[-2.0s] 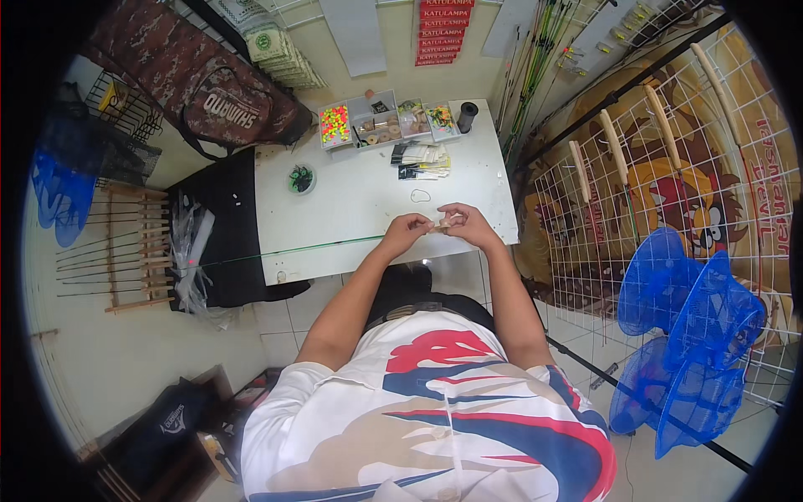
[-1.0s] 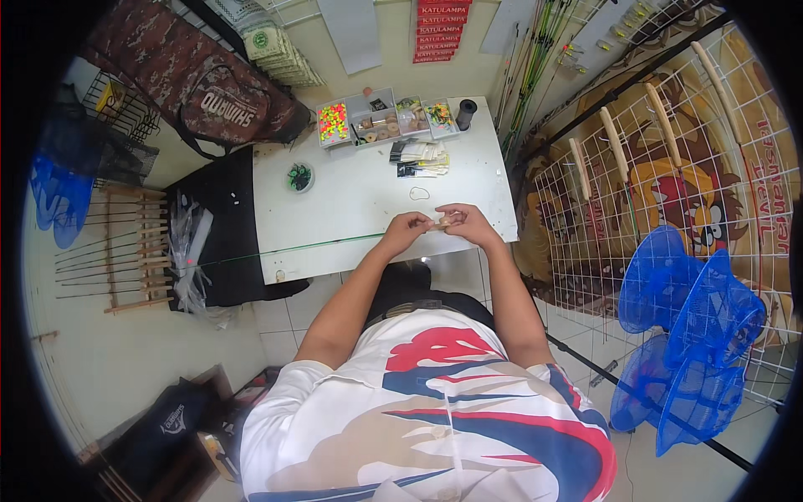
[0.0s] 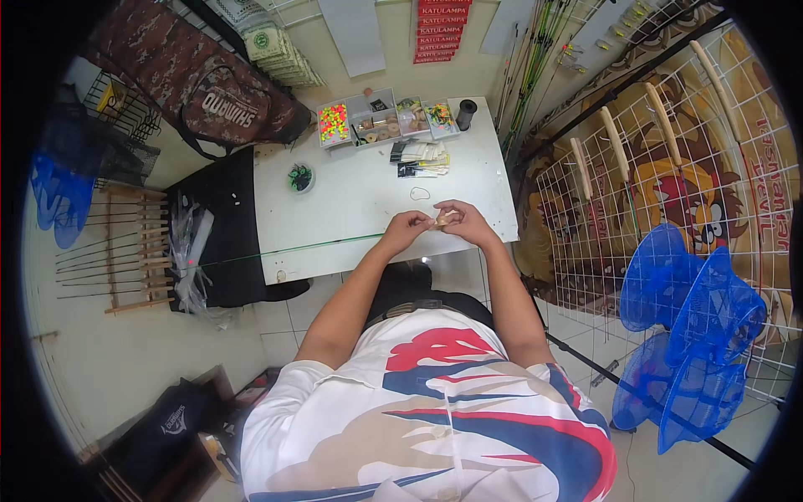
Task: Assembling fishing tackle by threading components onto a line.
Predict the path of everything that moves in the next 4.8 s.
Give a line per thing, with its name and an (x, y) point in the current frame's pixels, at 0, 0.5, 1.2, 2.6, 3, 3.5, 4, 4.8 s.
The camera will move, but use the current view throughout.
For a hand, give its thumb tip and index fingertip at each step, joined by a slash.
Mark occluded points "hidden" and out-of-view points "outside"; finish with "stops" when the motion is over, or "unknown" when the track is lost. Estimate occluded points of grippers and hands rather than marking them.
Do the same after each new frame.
left hand: (431, 224)/(430, 224) (433, 224)/(432, 224) (432, 224)/(431, 224) (425, 224)/(424, 224) (425, 227)/(424, 226) (412, 237)/(409, 227) (399, 237)/(399, 228) (400, 239)/(393, 227)

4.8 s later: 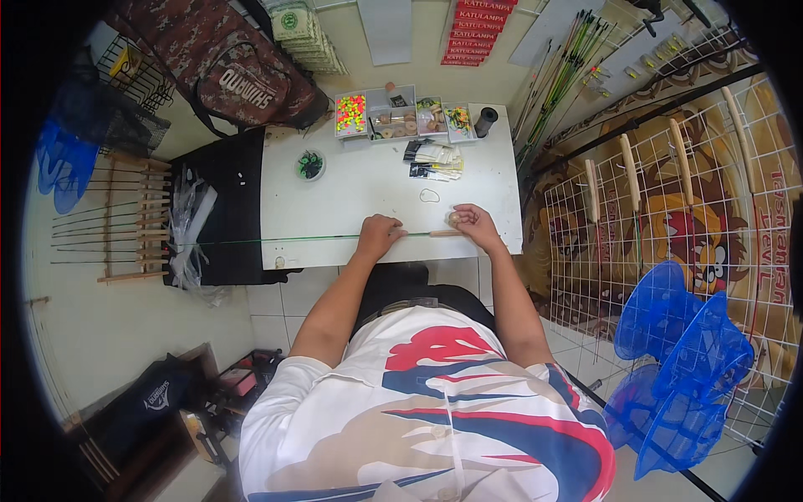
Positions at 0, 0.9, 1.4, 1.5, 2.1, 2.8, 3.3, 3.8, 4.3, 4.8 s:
small wooden line spool: (454, 217) (444, 211) (440, 206) (440, 206) (444, 211) (438, 206) (430, 222) (431, 215) (439, 220) (450, 228)
left hand: (404, 238)/(398, 225) (433, 212)/(433, 211) (433, 210)/(433, 206) (434, 211)/(433, 206) (429, 217)/(428, 218) (430, 218)/(432, 220) (423, 217)/(422, 217) (419, 223)/(418, 221) (408, 233)/(407, 231) (400, 231)/(400, 225)
right hand: (455, 226)/(453, 211) (447, 218)/(445, 206) (443, 215)/(441, 203) (445, 213)/(442, 202) (452, 212)/(446, 205) (443, 211)/(444, 202) (434, 226)/(432, 218) (428, 219)/(437, 215) (437, 227)/(436, 213) (448, 236)/(447, 224)

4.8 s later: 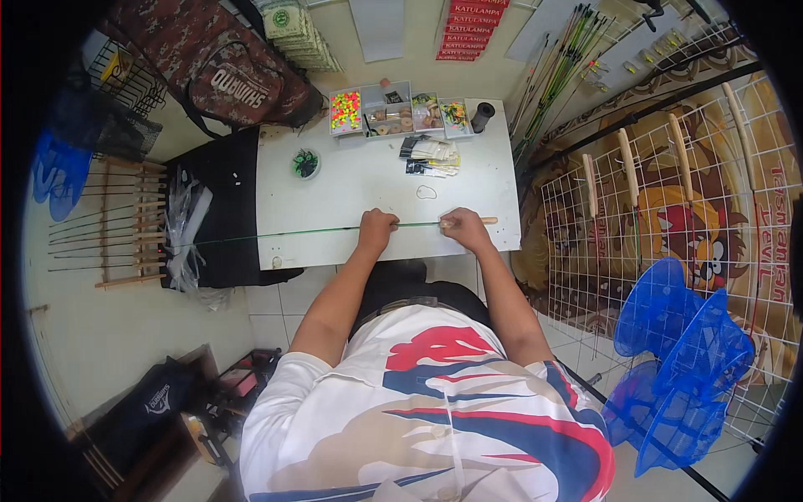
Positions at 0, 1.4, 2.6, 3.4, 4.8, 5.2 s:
small wooden line spool: (447, 225) (454, 221) (452, 223) (433, 208) (441, 210) (441, 206)
left hand: (396, 228)/(397, 223) (389, 227)/(394, 208) (415, 232)/(416, 224) (399, 227)/(396, 224) (439, 210)/(435, 198) (441, 217)/(442, 203)
right hand: (445, 232)/(444, 221) (454, 229)/(454, 219) (453, 231)/(452, 221) (436, 218)/(434, 207) (446, 218)/(447, 199) (447, 215)/(448, 190)

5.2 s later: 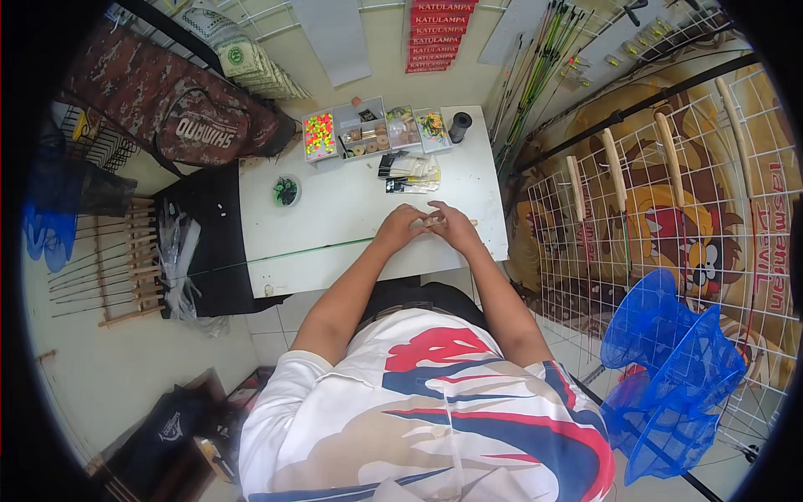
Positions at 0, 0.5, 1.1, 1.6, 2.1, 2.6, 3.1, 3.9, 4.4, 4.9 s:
small wooden line spool: (424, 222) (392, 217) stops
thin rubber band: (408, 212) (405, 211) (436, 206) (479, 219) (482, 225) (444, 233) (419, 234) (416, 235) hidden hidden
left hand: (425, 233)/(426, 219) (391, 225)/(391, 215) (393, 228)/(390, 213) (426, 243)/(432, 231) (426, 235)/(430, 229) (428, 239)/(431, 230) (407, 240)/(407, 236) (413, 244)/(411, 231) (423, 238)/(421, 230) (415, 240)/(413, 237)
right hand: (431, 230)/(430, 205) (416, 216)/(423, 214) (440, 208)/(445, 212) (483, 217)/(487, 221) (480, 224)/(486, 227) (445, 233)/(449, 234) (428, 233)/(433, 235) (421, 233)/(427, 231) (423, 233)/(428, 235) (407, 220)/(402, 207)

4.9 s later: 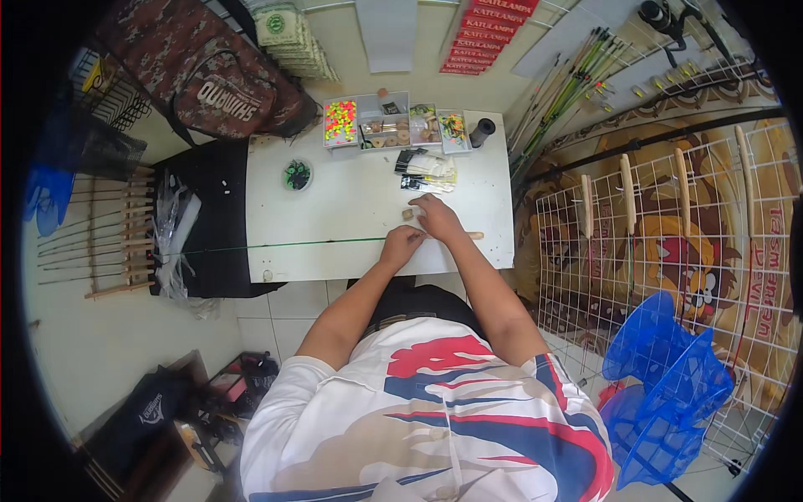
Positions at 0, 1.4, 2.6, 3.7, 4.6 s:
small wooden line spool: (408, 213) (444, 229) (433, 224) (443, 243) hidden
left hand: (423, 239)/(421, 236) (423, 239)/(419, 235) (428, 232)/(429, 218) (432, 246)/(431, 234) (440, 245)/(438, 233)
right hand: (418, 218)/(414, 205) (444, 233)/(444, 222) (434, 230)/(434, 218) (451, 237)/(449, 240) (447, 242)/(442, 237)

